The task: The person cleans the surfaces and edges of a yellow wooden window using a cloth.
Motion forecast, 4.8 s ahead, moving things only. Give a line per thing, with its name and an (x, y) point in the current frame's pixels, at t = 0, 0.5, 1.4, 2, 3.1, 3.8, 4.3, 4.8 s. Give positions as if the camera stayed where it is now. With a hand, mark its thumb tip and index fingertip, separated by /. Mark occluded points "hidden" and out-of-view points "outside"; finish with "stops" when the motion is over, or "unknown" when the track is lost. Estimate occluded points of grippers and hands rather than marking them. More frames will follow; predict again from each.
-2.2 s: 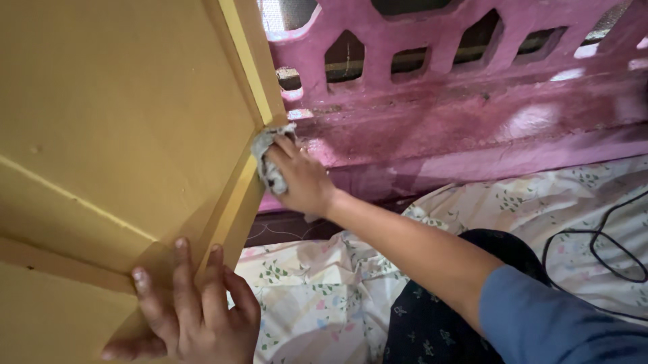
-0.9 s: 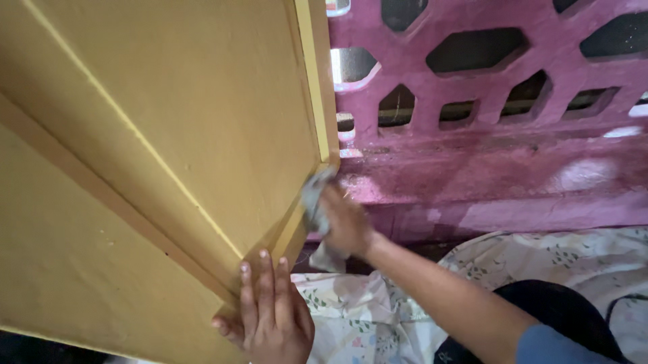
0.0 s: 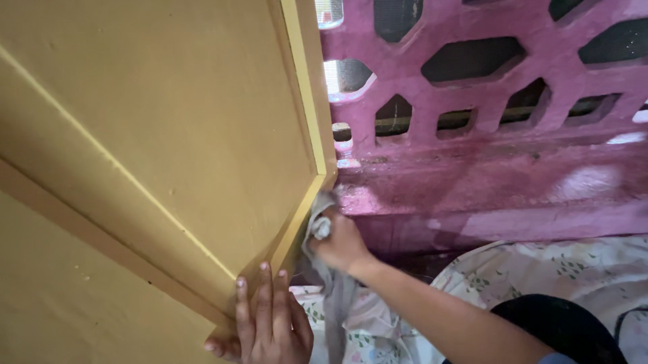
grey cleaning cloth: (322, 238) (334, 220) (237, 269) (181, 261) (254, 306) outside (301, 319) (298, 285)
yellow wooden window shutter: (157, 167) (154, 171) (137, 142) (117, 136) (165, 205) (190, 253) (188, 259) (181, 254)
left hand: (285, 289)/(278, 271) (283, 291)/(276, 271) (193, 343)/(130, 326) outside/(169, 312) outside/(171, 335) (195, 342)/(172, 339) (200, 349)/(174, 350) (205, 345)/(179, 351)
right hand: (315, 235)/(317, 212) (323, 221)/(319, 195) (250, 336)/(238, 300) (201, 324)/(158, 243) outside/(233, 320) outside/(246, 317) (309, 320)/(319, 272) (298, 316)/(281, 272)

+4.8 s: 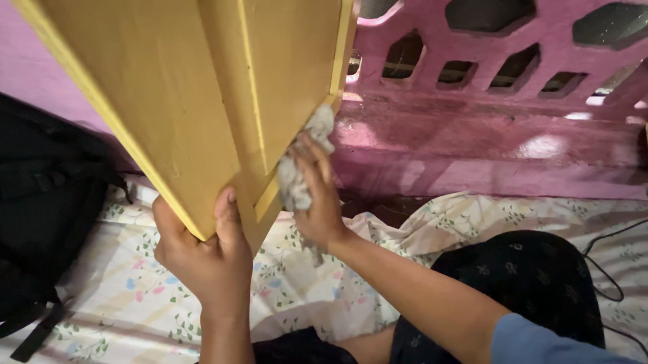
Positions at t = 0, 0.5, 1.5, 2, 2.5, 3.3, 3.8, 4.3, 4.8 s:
grey cleaning cloth: (300, 170) (301, 177) (345, 132) (298, 201) (334, 146) (341, 128) (308, 187) (309, 210) (346, 136)
yellow wooden window shutter: (208, 96) (198, 78) (192, 40) (195, 46) (192, 50) (185, 10) (187, 26) (198, 27) outside
left hand: (225, 186)/(197, 190) (226, 187)/(194, 188) (235, 199)/(193, 182) (234, 196)/(194, 186) (236, 191)/(196, 190) (232, 188)/(191, 189) (229, 206)/(175, 184) (242, 213)/(190, 175) (233, 210)/(190, 188)
right hand: (294, 200)/(287, 153) (295, 208)/(293, 174) (345, 144)/(347, 110) (309, 221)/(297, 195) (328, 162)/(331, 123) (338, 139)/(338, 98) (307, 215)/(308, 187) (309, 202)/(316, 178) (348, 103)/(342, 100)

